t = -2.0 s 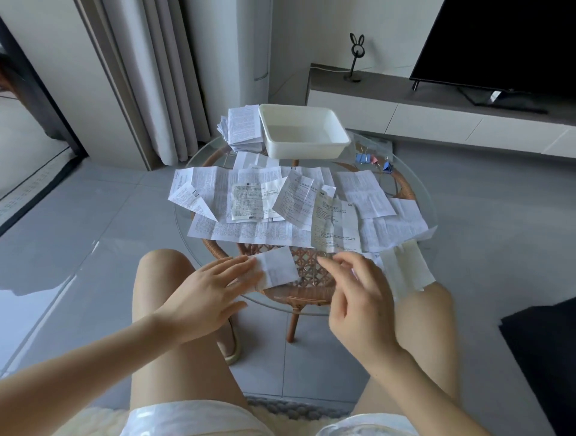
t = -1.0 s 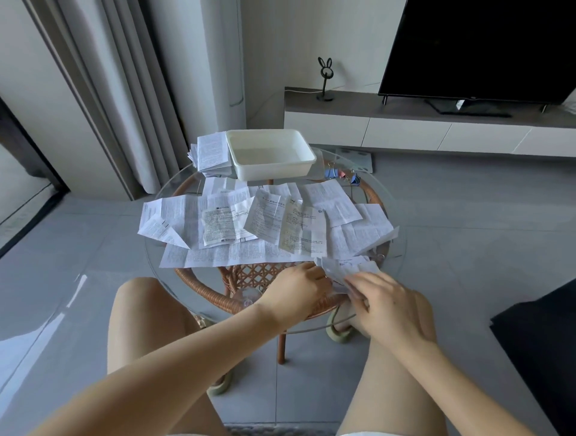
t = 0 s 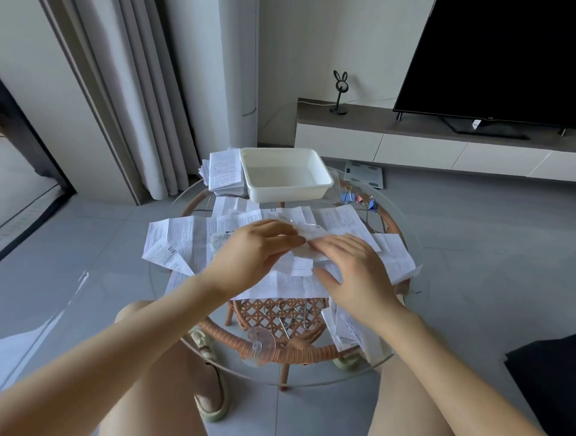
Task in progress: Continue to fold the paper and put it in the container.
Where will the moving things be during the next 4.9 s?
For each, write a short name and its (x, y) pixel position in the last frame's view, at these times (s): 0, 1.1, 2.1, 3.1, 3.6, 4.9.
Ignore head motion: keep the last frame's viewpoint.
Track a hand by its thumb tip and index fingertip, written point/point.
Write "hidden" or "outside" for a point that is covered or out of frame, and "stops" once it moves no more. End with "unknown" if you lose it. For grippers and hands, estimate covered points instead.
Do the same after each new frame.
yellowish printed leaflet: (301, 249) (240, 335) (240, 338) (241, 332) (246, 332) (253, 355)
left hand: (293, 242)/(299, 241) (231, 336)/(208, 331) (220, 339)/(209, 350) (218, 349)/(246, 347) (206, 359)/(247, 340) (242, 370)/(242, 363)
right hand: (316, 268)/(310, 245) (253, 315)/(278, 332) (257, 325)/(281, 341) (249, 317)/(283, 327) (260, 340)/(265, 302) (259, 363)/(267, 367)

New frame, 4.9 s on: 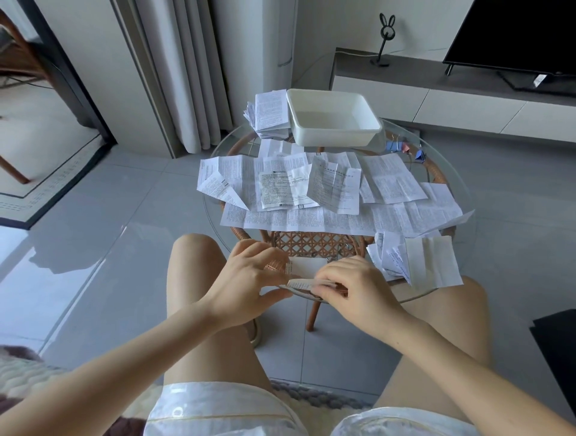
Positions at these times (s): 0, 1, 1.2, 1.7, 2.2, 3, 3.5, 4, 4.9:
yellowish printed leaflet: (306, 275) (422, 247) (416, 244) (421, 245) stops
small white printed leaflet: (334, 186) (334, 186) (334, 186) (335, 179) (314, 224) (297, 257) (296, 256) (297, 256) (306, 269)
left hand: (295, 288)/(292, 285) (412, 254)/(404, 264) (403, 242)/(400, 251) (307, 208)/(328, 180) (302, 234)/(299, 236) (272, 256)/(260, 266) (272, 284)/(304, 268) (277, 288)/(305, 267) (267, 285)/(269, 271)
right hand: (312, 281)/(317, 288) (421, 242)/(428, 236) (423, 223)/(423, 222) (353, 217)/(341, 189) (333, 242)/(326, 240) (323, 248)/(333, 260) (317, 244)/(332, 259) (314, 245)/(324, 239) (313, 303)/(330, 281)

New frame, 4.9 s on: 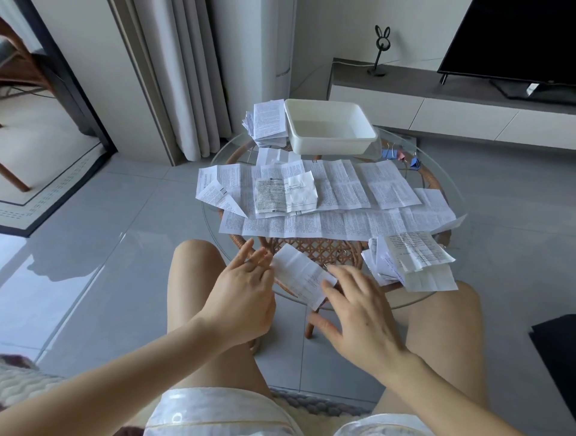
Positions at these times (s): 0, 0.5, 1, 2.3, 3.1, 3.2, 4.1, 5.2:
small white printed leaflet: (302, 275) (307, 282) (306, 268) (306, 294) (418, 238) (425, 230) (426, 222) (426, 222)
wrinkled off-white leaflet: (285, 194) (285, 194) (285, 194) (285, 194) (285, 194) (285, 194) (299, 173) (306, 258)
left hand: (264, 291)/(267, 277) (297, 295)/(293, 297) (294, 268)/(287, 280) (303, 287)/(300, 286) (361, 177)/(371, 178) (346, 153)/(359, 156) (294, 170)/(287, 152) (287, 266)/(282, 277)
right hand: (310, 308)/(327, 287) (326, 309)/(321, 293) (322, 264)/(330, 278) (316, 292)/(320, 300) (427, 215)/(435, 227) (429, 193)/(434, 202) (315, 171)/(318, 182) (318, 276)/(329, 285)

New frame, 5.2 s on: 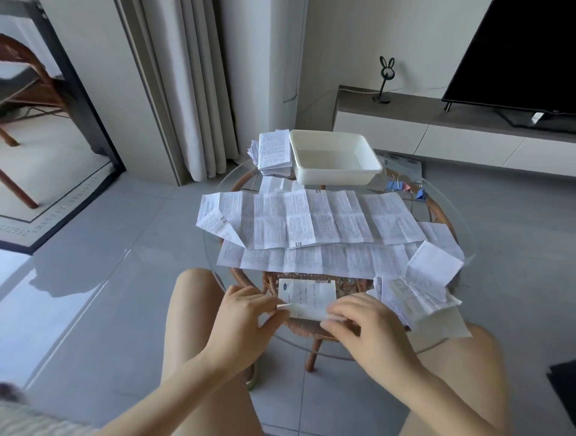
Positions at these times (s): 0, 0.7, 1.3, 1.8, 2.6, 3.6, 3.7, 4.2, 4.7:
wrinkled off-white leaflet: (307, 299) (298, 298) (301, 295) (304, 295) (304, 307) (410, 305) (413, 303) (437, 271) (423, 298)
left hand: (287, 308)/(281, 318) (282, 301)/(277, 290) (281, 310)/(302, 313) (278, 313)/(301, 318) (274, 326)/(294, 325) (387, 269)/(381, 284) (383, 264)/(384, 282) (369, 240)/(376, 249) (305, 229)/(313, 232)
right hand: (320, 321)/(331, 332) (315, 283)/(321, 293) (317, 277)/(320, 284) (312, 311)/(324, 280) (298, 336)/(322, 309) (417, 271)/(411, 284) (419, 269)/(416, 279) (443, 260)/(454, 293) (407, 225)/(414, 228)

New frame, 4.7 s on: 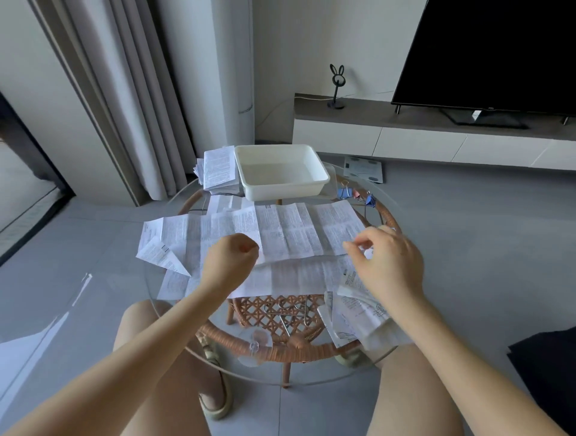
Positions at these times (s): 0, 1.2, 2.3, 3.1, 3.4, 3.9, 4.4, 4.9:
long creased white instruction sheet: (259, 231) (229, 267) (273, 292) (283, 218) (252, 281) (259, 275) stops
left hand: (250, 250)/(259, 252) (139, 171)/(166, 199) (206, 269)/(215, 260) (226, 270)/(214, 232) (214, 301)/(204, 265) (215, 289)/(234, 279) (250, 290)/(263, 264) (254, 292)/(259, 275)
right hand: (348, 237)/(356, 240) (215, 287)/(204, 293) (308, 269)/(308, 274) (322, 198)/(325, 218) (294, 253)/(297, 265) (293, 248)/(296, 251) (295, 241)/(300, 245) (293, 242)/(303, 225)

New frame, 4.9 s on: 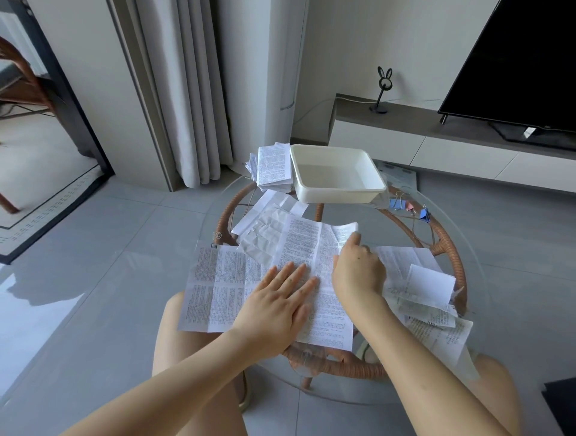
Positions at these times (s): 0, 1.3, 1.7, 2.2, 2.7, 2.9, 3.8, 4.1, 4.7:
long creased white instruction sheet: (311, 277) (318, 267) (306, 272) (296, 322) (289, 311) (313, 321) (298, 317) (297, 315) (290, 318)
left hand: (307, 299)/(309, 280) (303, 272)/(311, 267) (286, 226)/(311, 242) (252, 306)/(268, 291) (217, 265)/(251, 251) (296, 298)/(305, 296) (295, 332)/(295, 304) (300, 332)/(293, 305) (294, 353)/(314, 318)
right hand: (348, 251)/(359, 234) (343, 378)/(340, 358) (370, 311)/(343, 323) (317, 298)/(328, 312) (309, 287)/(311, 296) (312, 289)/(317, 299) (308, 282)/(312, 288) (310, 300)/(310, 279) (340, 340)/(313, 309)

